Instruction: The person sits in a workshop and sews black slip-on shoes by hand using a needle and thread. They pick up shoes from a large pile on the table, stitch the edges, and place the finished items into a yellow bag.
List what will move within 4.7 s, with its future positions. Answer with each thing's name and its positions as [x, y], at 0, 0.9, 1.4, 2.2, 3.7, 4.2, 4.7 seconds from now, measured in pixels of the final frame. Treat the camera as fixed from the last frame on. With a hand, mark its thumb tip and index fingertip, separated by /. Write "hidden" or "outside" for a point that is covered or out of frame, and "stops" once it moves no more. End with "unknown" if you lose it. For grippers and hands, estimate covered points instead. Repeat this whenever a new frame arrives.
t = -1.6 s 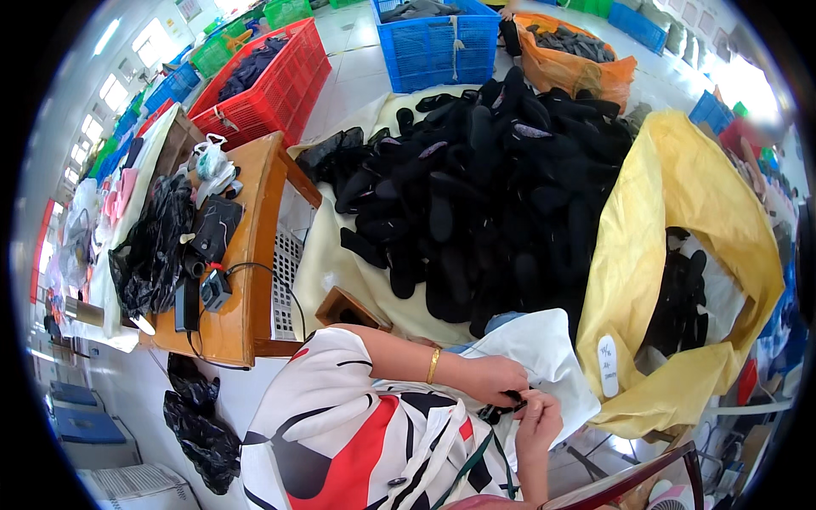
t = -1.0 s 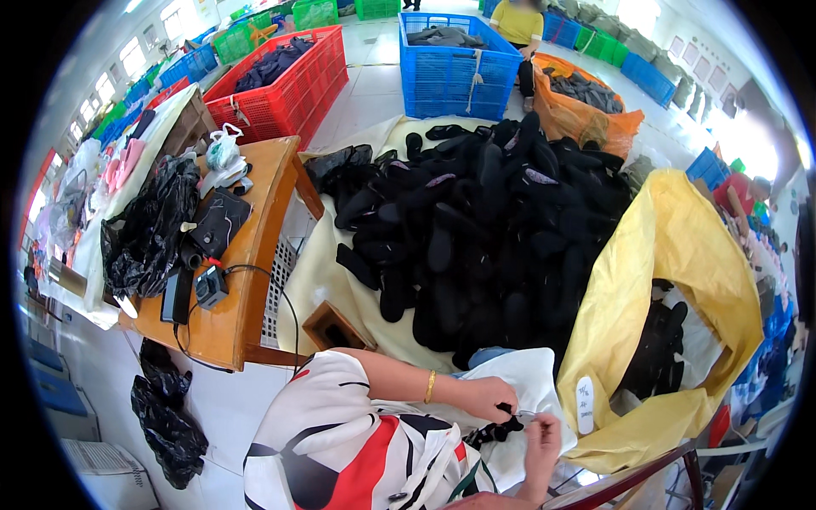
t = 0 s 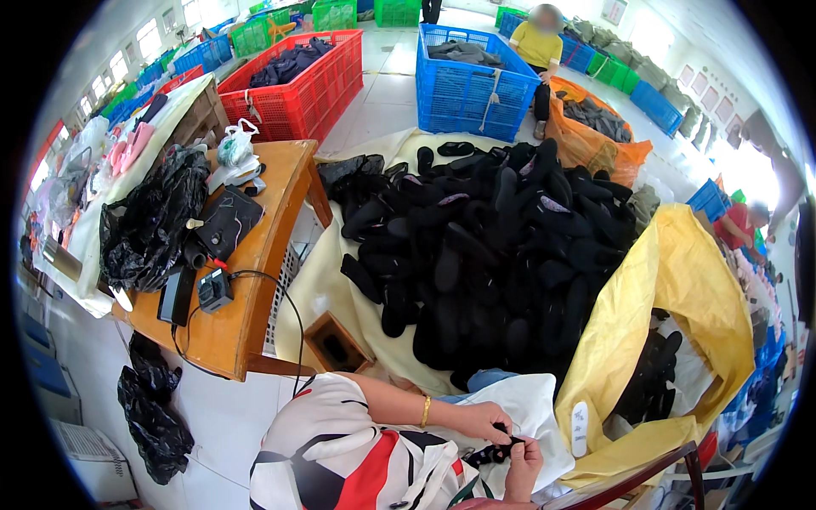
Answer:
black slip-on shoe: hidden hidden hidden hidden [514, 321] [463, 405] [491, 435]
small black bow with pink gem: [507, 435] [543, 426] [540, 403] [537, 433] [551, 458] [544, 460] [510, 454]
left hand: [506, 442]/[502, 441] [132, 48]/[136, 44] [93, 105]/[97, 108] [273, 69]/[274, 68] [532, 318]/[523, 309] [478, 394]/[473, 393] [492, 442]/[497, 439]
right hand: [518, 442]/[515, 443] [533, 443]/[544, 429] [531, 429]/[542, 410] [548, 440]/[543, 439] [555, 466]/[551, 466] [547, 471]/[543, 468] [510, 463]/[509, 458]

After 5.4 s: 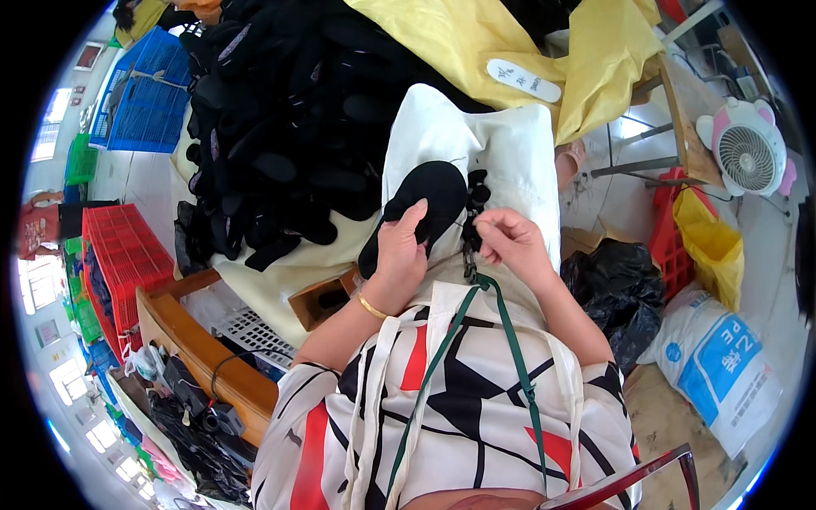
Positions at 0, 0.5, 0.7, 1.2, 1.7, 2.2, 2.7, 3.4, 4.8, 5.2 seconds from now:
black slip-on shoe: [416, 212] [418, 212] [418, 212] [419, 213] [416, 213] [414, 213] [413, 224] [485, 198] [477, 198] [477, 198]
small black bow with pink gem: [422, 210] [429, 213] [430, 213] [431, 216] [429, 213] [428, 215] [431, 225] [485, 194] [467, 224] [469, 224]
sewing needle with black thread: [476, 222] [444, 213] [443, 212] [443, 214] [442, 213] [436, 207] [444, 212] [554, 202] [512, 222] [478, 229]
left hand: [422, 201]/[427, 193] [429, 206]/[433, 196] [430, 205]/[432, 195] [432, 211]/[436, 200] [427, 207]/[434, 205] [436, 208]/[437, 199] [445, 231]/[452, 220] [490, 206]/[485, 199] [460, 214]/[468, 222] [458, 215]/[466, 222]
right hand: [484, 227]/[477, 225] [455, 224]/[453, 221] [456, 224]/[454, 220] [452, 223]/[452, 220] [451, 224]/[451, 216] [447, 217]/[451, 211] [455, 209]/[457, 202] [564, 200]/[556, 205] [523, 225]/[516, 224] [487, 239]/[482, 237]

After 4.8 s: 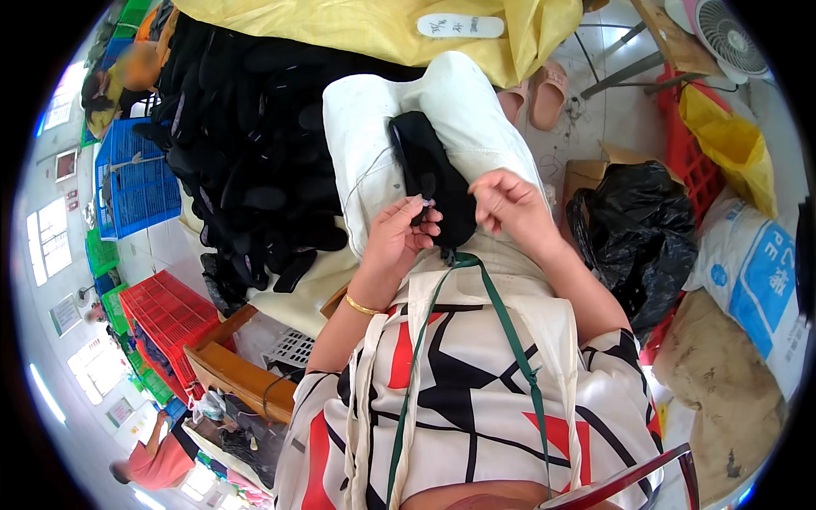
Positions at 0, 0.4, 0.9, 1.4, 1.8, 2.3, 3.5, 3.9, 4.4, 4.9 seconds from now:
black slip-on shoe: [431, 176] [431, 176] [431, 176] [428, 173] [428, 169] [427, 171] [423, 179] [420, 187] stops
small black bow with pink gem: [427, 205] [430, 205] [430, 205] [445, 217] [447, 215] [447, 215] [428, 217] [422, 233] [432, 247] [433, 245]
sewing needle with black thread: [469, 190] [439, 207] [437, 208] [450, 214] [450, 211] [450, 210] [435, 204] [426, 221] [483, 181] [449, 213]
left hand: [415, 198]/[429, 203] [415, 200]/[428, 204] [417, 200]/[427, 204] [437, 210]/[435, 207] [448, 215]/[444, 211] [448, 218]/[445, 212] [432, 222]/[431, 214] [436, 236]/[431, 227] [428, 253]/[428, 242] [422, 255]/[430, 244]
right hand: [482, 189]/[476, 190] [452, 216]/[447, 214] [451, 216]/[447, 213] [455, 218]/[452, 221] [460, 219]/[454, 217] [465, 222]/[454, 215] [437, 215]/[436, 203] [431, 219]/[439, 220] [488, 183]/[488, 210] [463, 220]/[457, 220]

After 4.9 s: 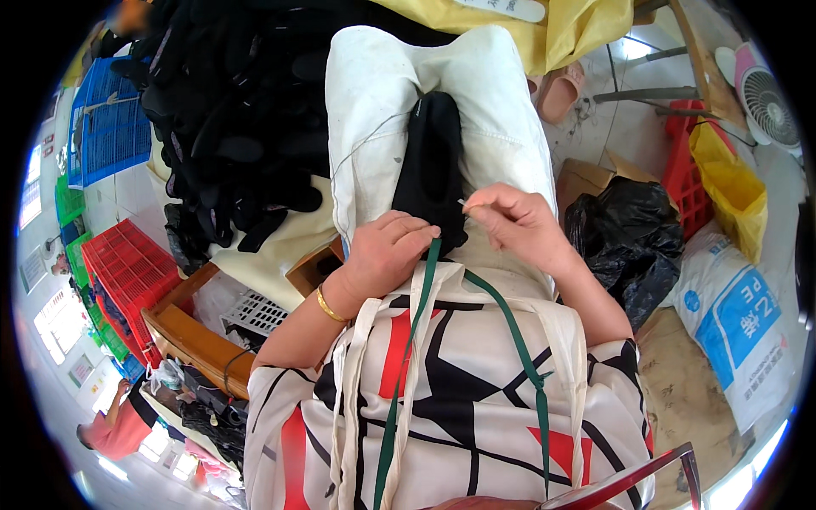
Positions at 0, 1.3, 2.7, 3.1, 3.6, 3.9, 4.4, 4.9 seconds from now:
sewing needle with black thread: [463, 203] [436, 212] [442, 193] [449, 220] [447, 226] [447, 226] [441, 223] [419, 214]
right hand: [477, 213]/[470, 211] [443, 211]/[445, 204] [456, 203]/[455, 203] [470, 229]/[462, 220] [467, 235]/[460, 225] [468, 235]/[459, 225] [451, 230]/[453, 220] [436, 211]/[437, 208]

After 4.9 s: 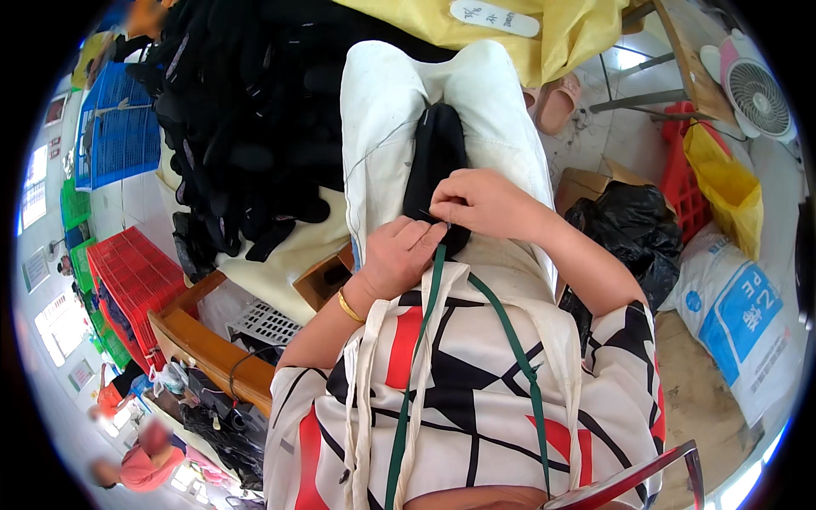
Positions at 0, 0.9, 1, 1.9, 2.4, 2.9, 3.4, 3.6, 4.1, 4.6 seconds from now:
black slip-on shoe: [437, 166] [439, 182] [438, 182] [439, 187] [448, 188] [360, 183] [387, 185] [387, 186] [399, 189] [392, 181]
small black bow with pink gem: [446, 226] [446, 227] [446, 227] [442, 226] [399, 189] [352, 150] [352, 150] [357, 154] [370, 165] [367, 162]
sewing needle with black thread: [427, 213] [452, 129] [436, 136] [427, 100] [435, 101] [448, 103] [426, 161] [417, 169] [426, 187] [403, 215]
left hand: [430, 245]/[443, 227] [432, 237]/[437, 220] [432, 237]/[438, 220] [438, 230]/[433, 220] [445, 242]/[427, 237] [298, 141]/[310, 122] [333, 111]/[333, 134] [357, 126]/[342, 157] [370, 127]/[359, 155] [393, 152]/[355, 151]
right hand: [443, 210]/[444, 208] [459, 138]/[452, 159] [456, 140]/[448, 157] [435, 97]/[433, 105] [503, 109]/[504, 114] [434, 113]/[426, 109] [412, 166]/[439, 166] [404, 175]/[429, 175] [424, 201]/[447, 211] [405, 231]/[417, 226]

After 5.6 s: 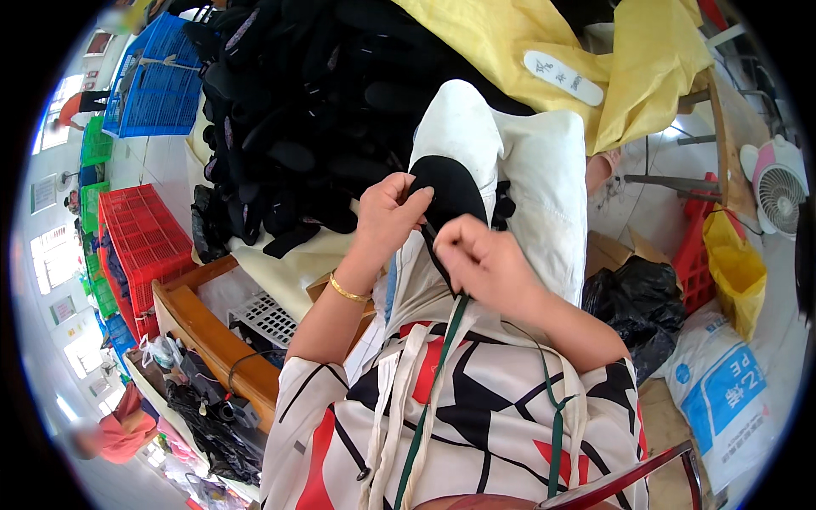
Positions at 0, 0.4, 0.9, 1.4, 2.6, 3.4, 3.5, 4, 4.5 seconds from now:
black slip-on shoe: [450, 217] [449, 228] [447, 228] [445, 228] [446, 229] [459, 232] stops
sewing needle with black thread: [432, 233] [442, 204] [440, 204] [440, 203] [439, 205] [430, 182] [421, 183] [540, 146] hidden
left hand: [428, 190]/[423, 197] [427, 191]/[423, 198] [426, 191]/[421, 200] [424, 190]/[422, 200] [428, 189]/[426, 200] [429, 189]/[431, 196] [429, 189]/[430, 197] [435, 188]/[431, 198] [443, 213]/[440, 202]
right hand: [445, 255]/[447, 255] [453, 221]/[452, 223] [450, 217]/[451, 215] [449, 215]/[452, 209] [449, 213]/[451, 207] [442, 184]/[444, 180] [436, 184]/[439, 184] [538, 145]/[529, 160] [499, 206]/[514, 201]

